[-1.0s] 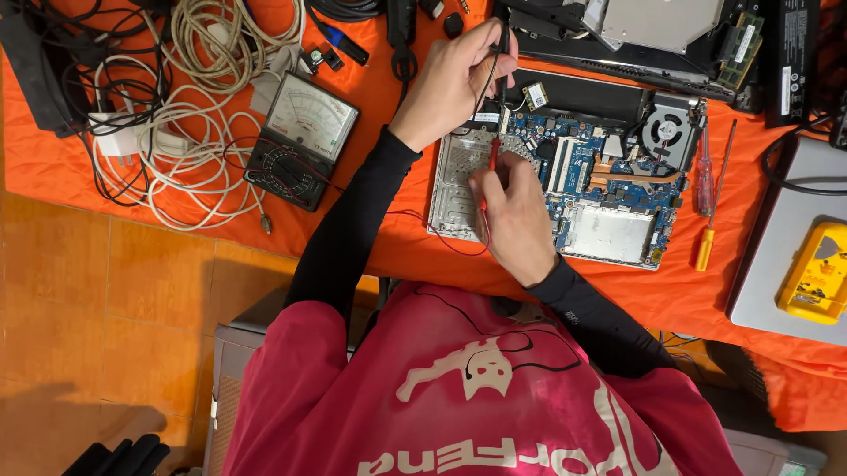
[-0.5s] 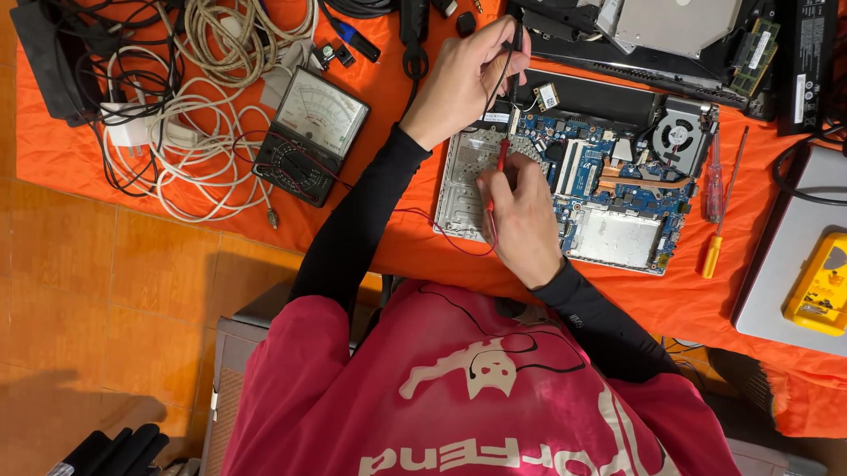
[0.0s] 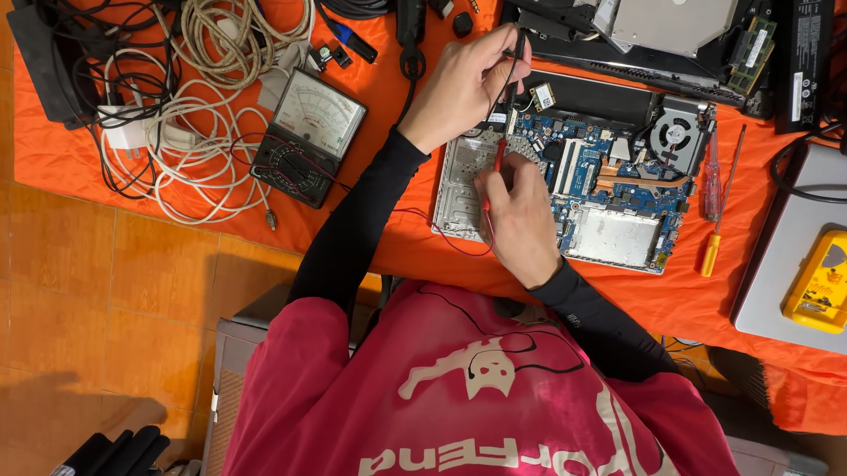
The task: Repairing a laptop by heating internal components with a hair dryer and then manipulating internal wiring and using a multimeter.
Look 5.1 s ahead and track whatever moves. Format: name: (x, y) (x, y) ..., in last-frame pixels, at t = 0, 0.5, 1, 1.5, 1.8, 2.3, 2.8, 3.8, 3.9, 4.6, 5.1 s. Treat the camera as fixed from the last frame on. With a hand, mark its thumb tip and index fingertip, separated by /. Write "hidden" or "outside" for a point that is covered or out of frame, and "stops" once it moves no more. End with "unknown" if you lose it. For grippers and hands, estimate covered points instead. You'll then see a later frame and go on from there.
black multimeter probe: (516, 63) (516, 65) (518, 65) (486, 109) (473, 125) (480, 151) (480, 151) (511, 55) (511, 57) (507, 49) (508, 46)
left hand: (518, 60)/(522, 62) (521, 63)/(521, 65) (514, 60)/(522, 60) (510, 125)/(516, 114) (492, 140)/(494, 127) (477, 165)/(483, 153) (482, 155)/(484, 143) (517, 64)/(523, 28) (519, 66)/(523, 36) (518, 55)/(520, 34) (518, 54)/(520, 33)

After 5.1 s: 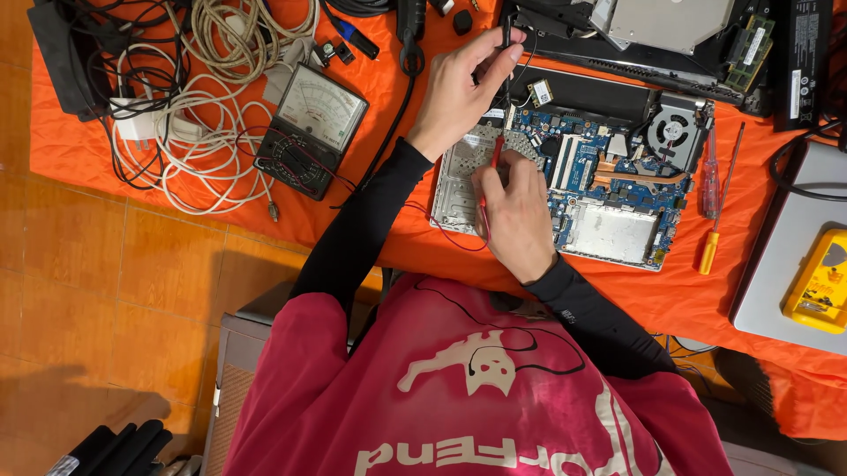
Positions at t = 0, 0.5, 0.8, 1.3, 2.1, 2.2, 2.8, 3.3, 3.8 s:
red multimeter probe: (496, 155) (497, 154) (497, 154) (495, 156) (495, 155) (494, 155) (499, 161) (598, 187) (550, 200)
black multimeter probe: (507, 48) (509, 46) (509, 45) (508, 40) (512, 40) (510, 42) (510, 48) (558, 250) (553, 231)
left hand: (516, 55)/(518, 35) (518, 55)/(520, 34) (518, 54)/(520, 34) (518, 47)/(520, 27) (521, 48)/(523, 28) (521, 48)/(524, 27) (519, 46)/(526, 31) (551, 225)/(583, 237) (510, 245)/(521, 240)
right hand: (484, 202)/(483, 176) (485, 199)/(482, 173) (483, 198)/(480, 174) (481, 199)/(479, 175) (482, 201)/(481, 174) (482, 201)/(481, 175) (486, 196)/(488, 181) (571, 207)/(612, 175) (541, 231)/(571, 205)

